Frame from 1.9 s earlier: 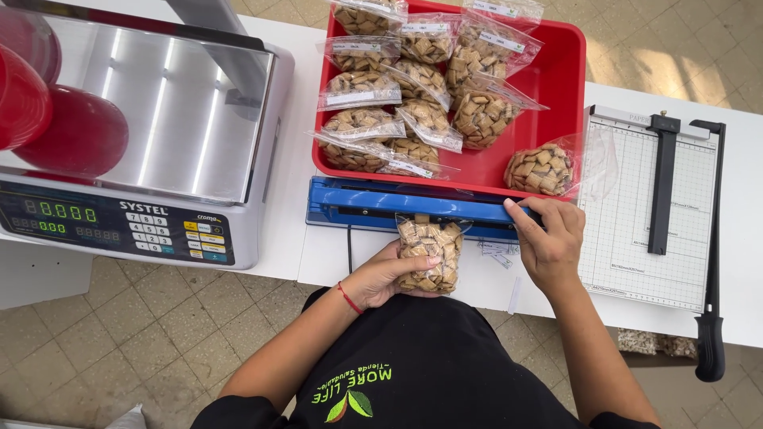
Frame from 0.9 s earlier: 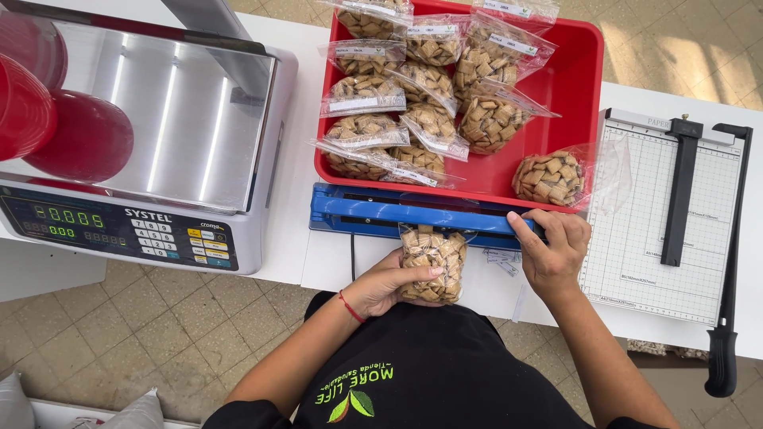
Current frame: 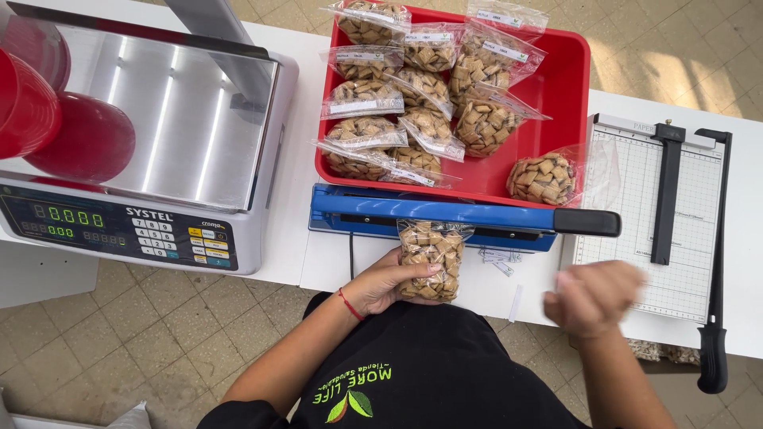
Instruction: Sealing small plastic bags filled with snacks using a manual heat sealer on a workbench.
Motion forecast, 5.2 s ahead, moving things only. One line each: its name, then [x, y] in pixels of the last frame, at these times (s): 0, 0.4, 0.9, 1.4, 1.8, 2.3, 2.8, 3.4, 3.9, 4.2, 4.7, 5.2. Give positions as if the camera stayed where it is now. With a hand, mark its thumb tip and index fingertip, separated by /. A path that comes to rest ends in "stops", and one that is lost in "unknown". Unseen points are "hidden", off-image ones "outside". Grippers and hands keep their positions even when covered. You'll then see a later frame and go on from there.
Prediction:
left hand: [437, 270]/[443, 251] [440, 268]/[440, 249] [439, 269]/[440, 249] [439, 270]/[442, 249] [437, 271]/[439, 250] [437, 269]/[438, 247] [438, 269]/[440, 249] [441, 269]/[439, 251] [441, 269]/[441, 251] [440, 269]/[441, 251] [438, 268]/[440, 251] [437, 298]/[442, 255]
right hand: [553, 296]/[563, 281] [466, 276]/[471, 222] [461, 277]/[455, 220] [442, 287]/[417, 233] [439, 282]/[410, 229] [464, 285]/[450, 223] [438, 275]/[416, 218] [481, 228]/[479, 225] [468, 215]/[481, 214] [473, 215]/[490, 207] [464, 216]/[491, 197] [487, 232]/[500, 216]

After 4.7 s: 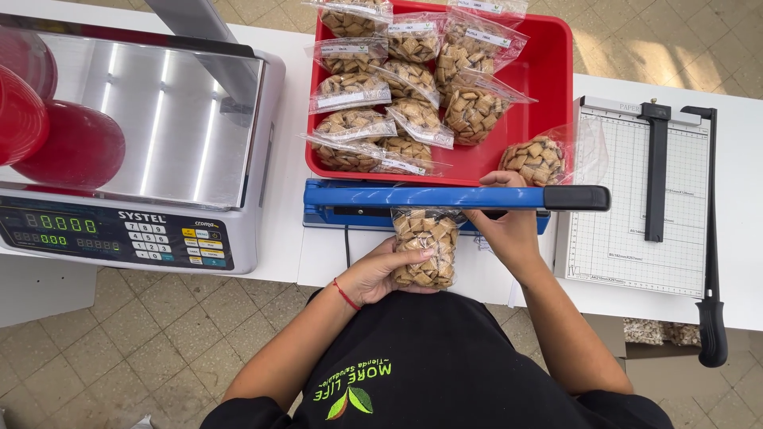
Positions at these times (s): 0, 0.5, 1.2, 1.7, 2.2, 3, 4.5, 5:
clear bag of snacks: [426, 249] [431, 257] [436, 262] [431, 271] [428, 267] [422, 270] [422, 278] [427, 276]
small white paper label strip: [513, 293] [513, 293] [513, 293] [509, 276] [473, 240] [437, 244] [440, 251] [433, 255]
left hand: [434, 254]/[435, 239] [435, 284]/[438, 242] [445, 270]/[447, 249] [436, 254]/[436, 252] [431, 244]/[431, 249] [425, 252]/[422, 254] [437, 274]/[428, 274] [420, 267]/[406, 243]
right hand: [457, 200]/[483, 180] [481, 216]/[493, 199] [509, 313]/[518, 299] [528, 293]/[530, 289] [499, 253]/[508, 236] [457, 248]/[446, 248] [443, 264]/[437, 265] [468, 262]/[504, 259]

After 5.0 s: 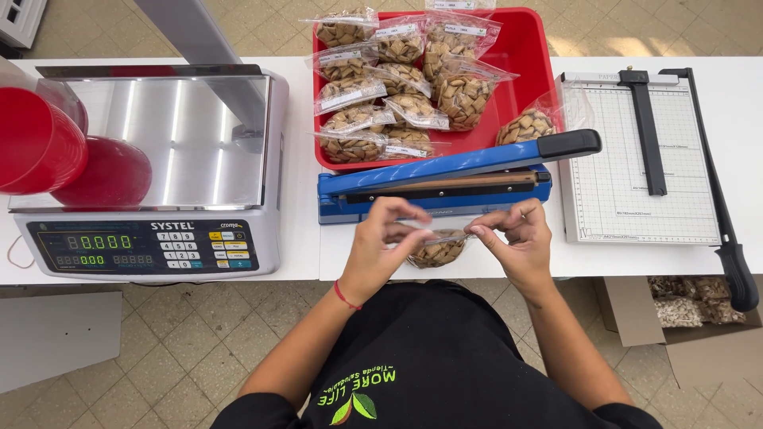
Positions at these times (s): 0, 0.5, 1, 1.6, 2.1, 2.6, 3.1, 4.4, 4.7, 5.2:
clear bag of snacks: [438, 244] [435, 238] [442, 227] [446, 213] [445, 215] [446, 261] [440, 230] stops
small white paper label strip: [441, 226] [443, 223] [445, 210] [449, 200] [451, 205] [444, 242] [442, 191] stops
left hand: [429, 232]/[413, 212] [415, 235]/[421, 223] [415, 216]/[421, 208] [424, 212]/[428, 194] [420, 209]/[422, 203] [459, 267]/[464, 241] [431, 187]/[446, 211] [432, 192]/[446, 212] [444, 212]/[448, 219] [449, 209]/[446, 214]
right hand: [474, 229]/[509, 219] [472, 234]/[473, 217] [483, 213]/[482, 200] [483, 211]/[487, 192] [487, 203]/[487, 199] [478, 225]/[480, 227] [470, 174]/[474, 182] [508, 170]/[502, 151] [506, 179]/[499, 160] [506, 178]/[499, 159]

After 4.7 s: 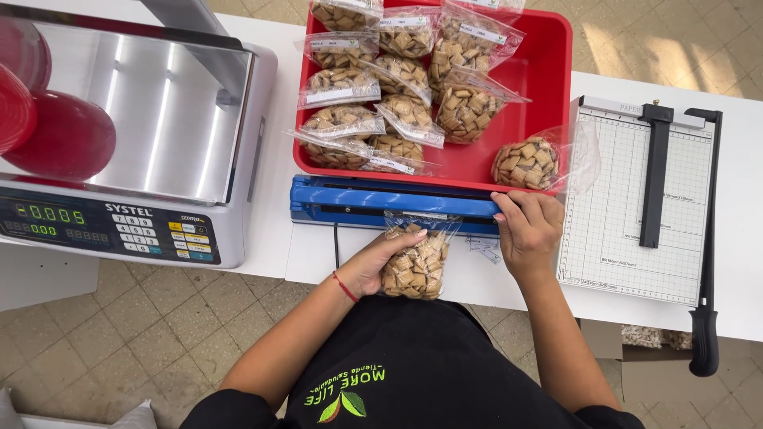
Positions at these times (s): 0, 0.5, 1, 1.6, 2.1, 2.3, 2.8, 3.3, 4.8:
small white paper label strip: [424, 214] [424, 215] [424, 214] [424, 212] [414, 212] [405, 211] [409, 211] [414, 211] [427, 216]
left hand: [425, 238]/[430, 240] [430, 238]/[429, 236] [434, 237]/[426, 235] [433, 236]/[429, 236] [436, 246]/[435, 235] [434, 250]/[437, 234] [430, 251]/[436, 236] [433, 249]/[437, 236] [427, 263]/[435, 244]
right hand: [496, 218]/[494, 193] [496, 217]/[494, 192] [497, 217]/[495, 192] [468, 264]/[463, 224] [430, 283]/[432, 216] [429, 289]/[416, 219] [429, 262]/[407, 213] [428, 267]/[422, 204] [465, 210]/[467, 185]

